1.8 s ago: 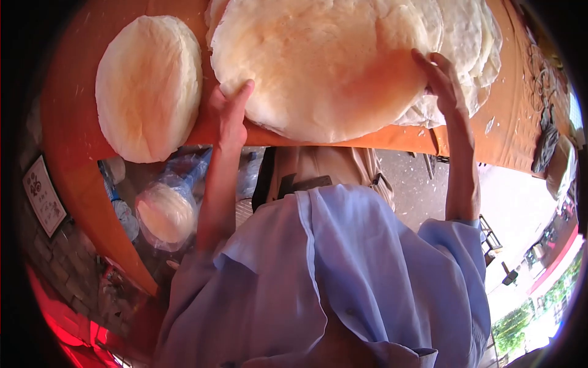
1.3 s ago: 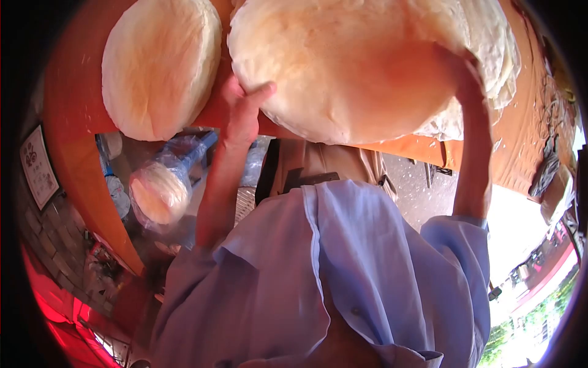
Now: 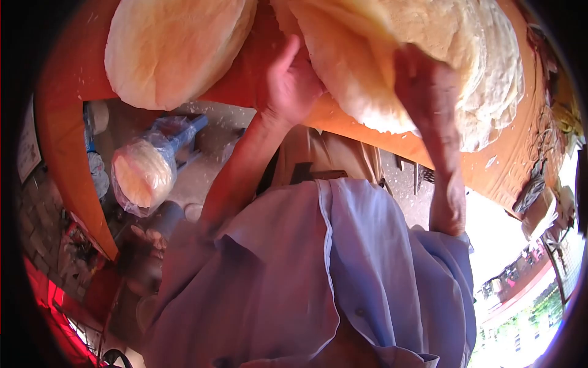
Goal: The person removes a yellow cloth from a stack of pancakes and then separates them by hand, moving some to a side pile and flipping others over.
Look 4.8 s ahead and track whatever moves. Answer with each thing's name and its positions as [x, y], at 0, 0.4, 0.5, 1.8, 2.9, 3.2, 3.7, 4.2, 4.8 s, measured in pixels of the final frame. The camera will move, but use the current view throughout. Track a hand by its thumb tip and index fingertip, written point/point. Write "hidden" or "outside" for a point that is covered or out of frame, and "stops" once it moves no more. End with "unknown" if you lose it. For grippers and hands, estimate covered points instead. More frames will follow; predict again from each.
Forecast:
round pale pancake bunch: [377, 51] [386, 45] [388, 46] [383, 54] [353, 64] [365, 59] [373, 63] [366, 63] [364, 63]
left hand: [299, 40]/[327, 29] [343, 70]/[343, 45] [348, 73]/[343, 45] [299, 72]/[331, 62] [286, 73]/[284, 45] [251, 34]/[266, 18] [302, 80]/[291, 54] [298, 69]/[294, 50] [293, 75]/[291, 53]
right hand: [400, 52]/[402, 61] [362, 82]/[372, 65] [353, 92]/[367, 58] [354, 107]/[355, 107] [422, 5]/[434, 19] [475, 39]/[463, 28] [456, 84]/[449, 79] [457, 46]/[454, 52] [454, 82]/[445, 78]

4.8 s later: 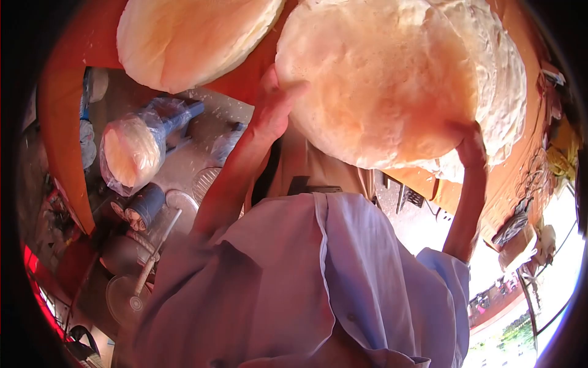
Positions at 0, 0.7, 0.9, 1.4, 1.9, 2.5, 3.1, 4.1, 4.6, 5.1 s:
round pale pancake bunch: [377, 83] [305, 4] [182, 12] [184, 28] [201, 4] stops
large thin pale pancake: hidden hidden [434, 45] [434, 45] [434, 45] [436, 58] [549, 113] [482, 60] [527, 126] [510, 98]
large thin pale pancake: hidden hidden hidden hidden hidden hidden hidden [454, 94] [447, 100] [433, 104]
left hand: [308, 83]/[310, 60] [149, 22]/[161, 2] [99, 52]/[103, 40] [111, 66]/[126, 49] [109, 84]/[126, 68] [343, 96]/[346, 91] [408, 83]/[415, 95] [410, 97]/[414, 94] [404, 104]/[404, 104] [394, 95]/[403, 95]

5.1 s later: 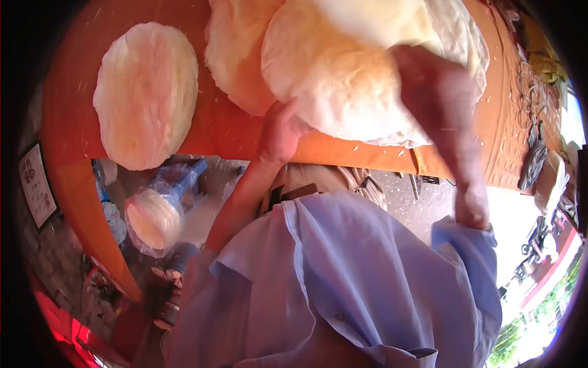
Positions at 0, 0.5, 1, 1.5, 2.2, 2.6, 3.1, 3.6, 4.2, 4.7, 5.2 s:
large thin pale pancake: [377, 18] [357, 61] [492, 35] [396, 22] [404, 25] [397, 35] [398, 39] [440, 33] [413, 37] stops
large thin pale pancake: [340, 81] hidden hidden hidden hidden hidden hidden hidden [383, 60] stops
left hand: [294, 96]/[307, 90] [300, 103]/[312, 100] [336, 84]/[341, 79] [347, 61]/[346, 59] [344, 56]/[331, 48] [344, 50]/[338, 46] [359, 56]/[366, 62] [370, 50]/[369, 44] [368, 60]/[367, 62] [375, 65]/[369, 69] [366, 59]/[360, 56]
right hand: [405, 63]/[409, 68] [336, 128]/[328, 109] unknown

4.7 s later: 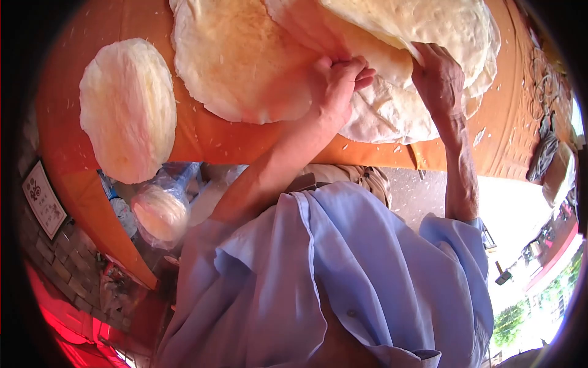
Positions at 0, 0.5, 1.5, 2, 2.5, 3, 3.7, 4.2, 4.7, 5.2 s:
large thin pale pancake: [409, 23] [406, 22] [445, 18] hidden [396, 26] [384, 30] [393, 6] [391, 3] [392, 3] outside
large thin pale pancake: [377, 53] [374, 52] [386, 27] [386, 27] [355, 63] [354, 54] [353, 41] [351, 36] hidden hidden
left hand: [361, 56]/[355, 60] [350, 50]/[344, 45] [393, 46]/[394, 35] [394, 41]/[392, 32] [331, 68]/[329, 67] [348, 69]/[355, 70] [316, 50]/[316, 43] [328, 33]/[327, 37] [331, 15]/[342, 17] [323, 45]/[327, 43]
right hand: [420, 58]/[414, 47] [418, 58]/[413, 45] [470, 49]/[463, 33] unknown

